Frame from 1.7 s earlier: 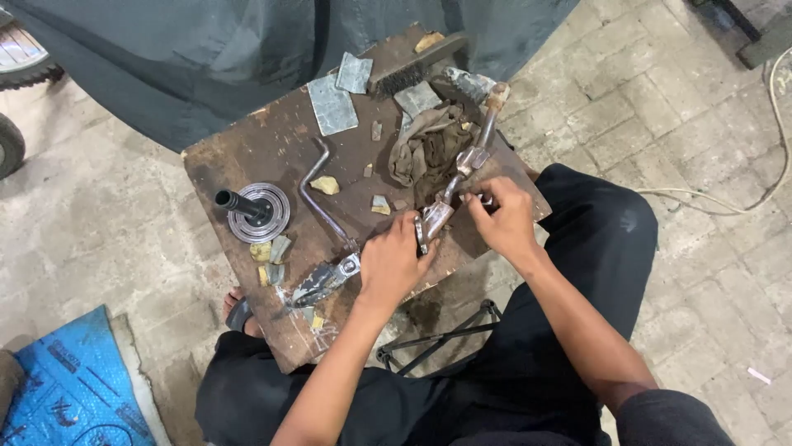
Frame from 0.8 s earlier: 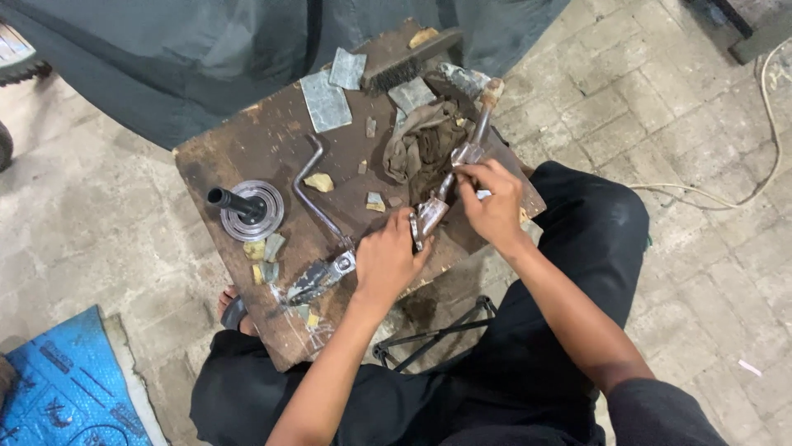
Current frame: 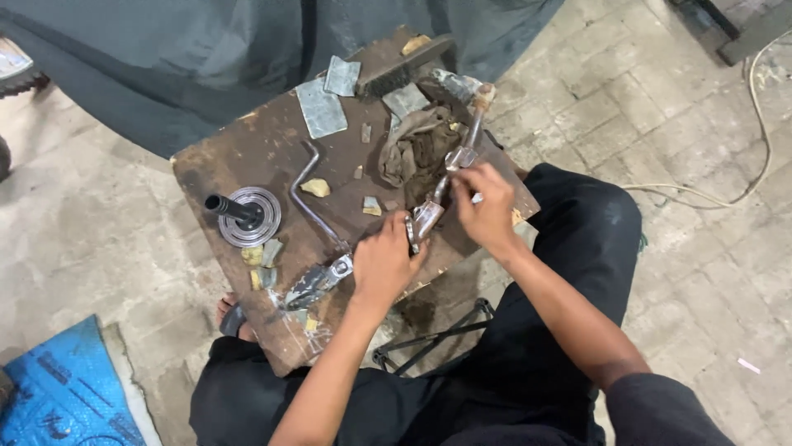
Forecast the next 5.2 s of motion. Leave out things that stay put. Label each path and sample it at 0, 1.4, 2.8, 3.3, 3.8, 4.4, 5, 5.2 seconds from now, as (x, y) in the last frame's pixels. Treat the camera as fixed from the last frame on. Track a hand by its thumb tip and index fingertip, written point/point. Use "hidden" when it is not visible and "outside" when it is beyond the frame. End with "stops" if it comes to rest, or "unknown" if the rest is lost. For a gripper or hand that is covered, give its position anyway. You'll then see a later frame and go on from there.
brown cloth rag: (408, 144) (416, 166) (427, 167) (409, 164) (424, 168) (420, 163) (427, 171) (429, 177)
small sandpaper scrap: hidden hidden (490, 145) (486, 141) (488, 135) (496, 135) (503, 136) (504, 136)
left hand: (422, 248)/(401, 218) (407, 195)/(413, 175) (429, 227)/(429, 226) (430, 191)/(437, 180) (427, 230)/(428, 228) (444, 188)/(446, 185) (428, 237)/(425, 234) (431, 238)/(419, 238)
right hand: (455, 180)/(451, 178) (427, 187)/(421, 180) (486, 148)/(499, 140) (483, 146)/(498, 139) (484, 139)/(502, 131) (492, 139)/(508, 132) (502, 137)/(517, 131) (502, 140)/(518, 133)

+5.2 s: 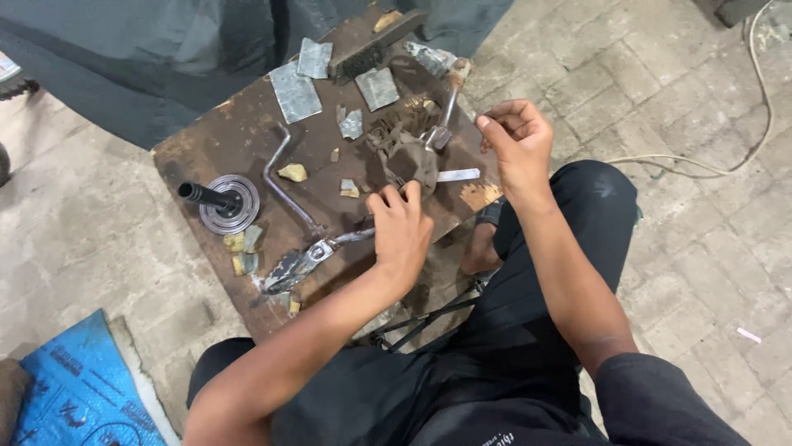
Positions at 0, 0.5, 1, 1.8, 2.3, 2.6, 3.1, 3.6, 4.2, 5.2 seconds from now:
brown cloth rag: (410, 161) (407, 155) (374, 132) (360, 181) stops
flat metal strip with a hole: (458, 175) (458, 175) (458, 175) (458, 175) (458, 175) (458, 175) (458, 175) (437, 180) (398, 203) (404, 206)
small sandpaper scrap: (481, 115) (483, 116) (475, 122) (424, 163) (419, 177) (407, 192) (444, 161) hidden hidden hidden
left hand: (414, 223)/(402, 223) (421, 189)/(416, 183) (374, 161)/(370, 146) (360, 210)/(362, 194) (362, 203)/(367, 193) (356, 201)/(366, 189) (355, 206)/(363, 189) (354, 205)/(362, 190) (354, 204)/(362, 189) (359, 208)/(364, 193)
right hand: (479, 120)/(495, 112) (477, 123)/(490, 115) (472, 125)/(483, 117) (428, 166)/(421, 155) (425, 181)/(419, 172) (413, 196)/(406, 192) (449, 168)/(442, 161) (449, 183)/(448, 173) (409, 205)/(404, 202) (405, 211)/(408, 212)

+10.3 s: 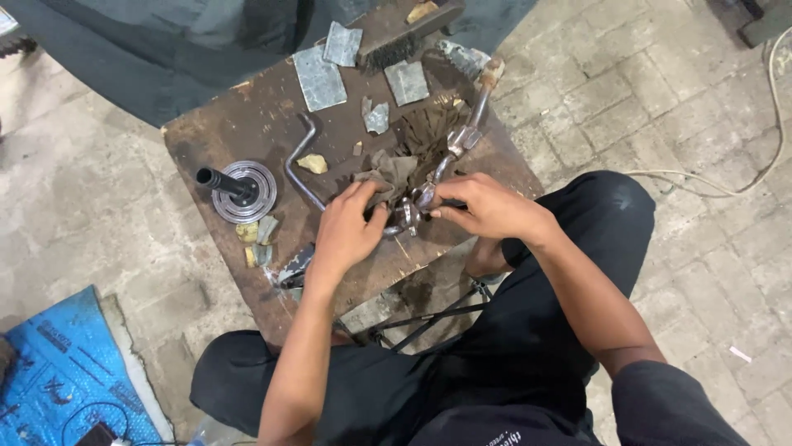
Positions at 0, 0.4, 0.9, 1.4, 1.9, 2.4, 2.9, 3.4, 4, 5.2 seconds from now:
brown cloth rag: (391, 173) (390, 174) (391, 173) (390, 174) (390, 173) (390, 173) (392, 161) (376, 165) (369, 150) (368, 162)
flat metal strip with a hole: (452, 203) (446, 204) (446, 206) (448, 203) (450, 202) (476, 179) (493, 158) (518, 143) (452, 217) (452, 217)
small sandpaper scrap: (459, 173) (459, 173) (459, 173) (459, 173) hidden hidden hidden hidden hidden (443, 158)
left hand: (381, 205)/(385, 191) (379, 205)/(386, 191) (379, 206)/(383, 193) (379, 207)/(384, 193) (380, 207)/(384, 192) (385, 204)/(394, 186) (424, 185)/(437, 158) (417, 177)/(420, 146) (363, 182)/(353, 163) (374, 196)/(368, 177)
right hand: (437, 207)/(438, 213) (431, 209)/(434, 210) (429, 211)/(431, 216) (432, 208)/(433, 209) (433, 209)/(434, 210) (456, 185)/(457, 180) (472, 162)/(473, 160) (491, 145)/(491, 140) (453, 187)/(460, 174) (444, 170)/(437, 163)

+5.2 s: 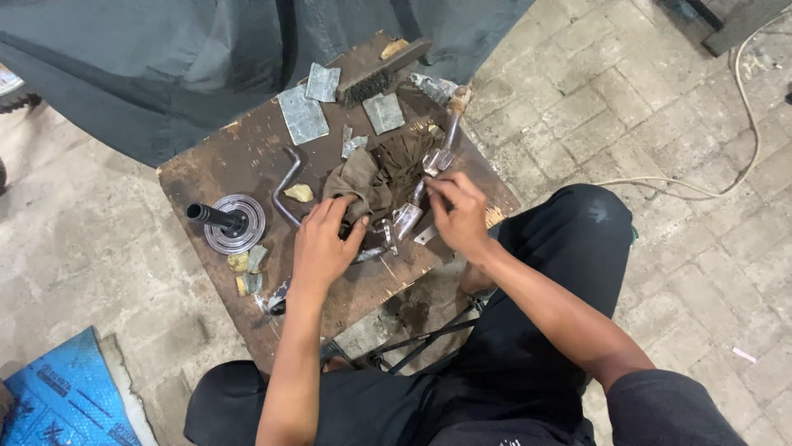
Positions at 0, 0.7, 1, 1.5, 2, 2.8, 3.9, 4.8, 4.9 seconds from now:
brown cloth rag: (355, 186) (370, 195) (370, 195) (370, 195) (387, 188) (387, 186) (391, 187) (370, 192) (372, 193)
small sandpaper scrap: (427, 177) (427, 180) (423, 193) (421, 193) hidden hidden hidden (429, 181) (432, 179)
left hand: (363, 218)/(356, 200) (399, 231)/(388, 220) (400, 231)/(387, 230) (404, 230)/(387, 219) (398, 217)/(404, 203) (403, 212)/(401, 198) (404, 207)/(386, 187) (374, 213)/(361, 203) (374, 214)/(363, 204)
right hand: (429, 188)/(422, 183) (433, 189)/(425, 187) (424, 199)/(419, 200) (424, 201)/(417, 198) (417, 201)/(418, 189) (410, 210)/(418, 220) (411, 213)/(420, 213) (433, 188)/(426, 184) (436, 186)/(429, 182)

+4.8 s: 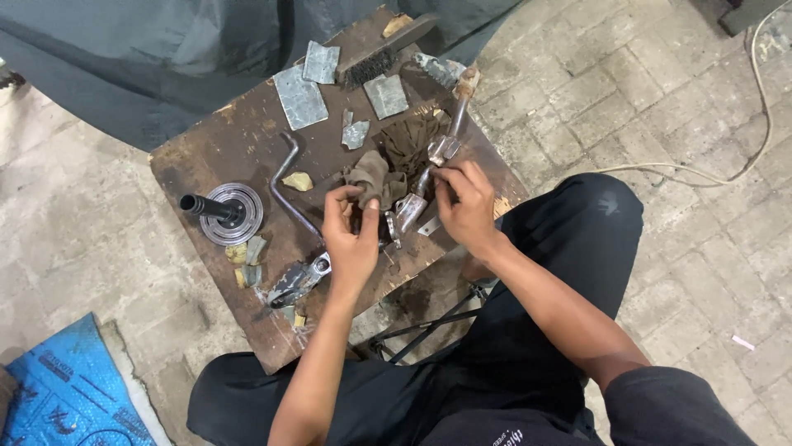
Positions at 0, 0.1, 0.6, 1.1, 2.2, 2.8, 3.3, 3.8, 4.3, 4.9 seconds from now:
small sandpaper scrap: (433, 168) (437, 166) (433, 168) (435, 171) (428, 180) (420, 194) (423, 186) (432, 178) (435, 170) (434, 166)
left hand: (377, 201)/(363, 191) (376, 203)/(365, 192) (380, 202)/(386, 188) (404, 224)/(393, 197) stops
right hand: (437, 175)/(431, 171) (440, 174)/(434, 169) (439, 174)/(431, 170) (439, 176)/(431, 175) (432, 180)/(427, 185) (423, 194)/(421, 199) (430, 185)/(424, 189) (435, 185)/(428, 181) (437, 181)/(435, 175) (439, 171)/(431, 172)

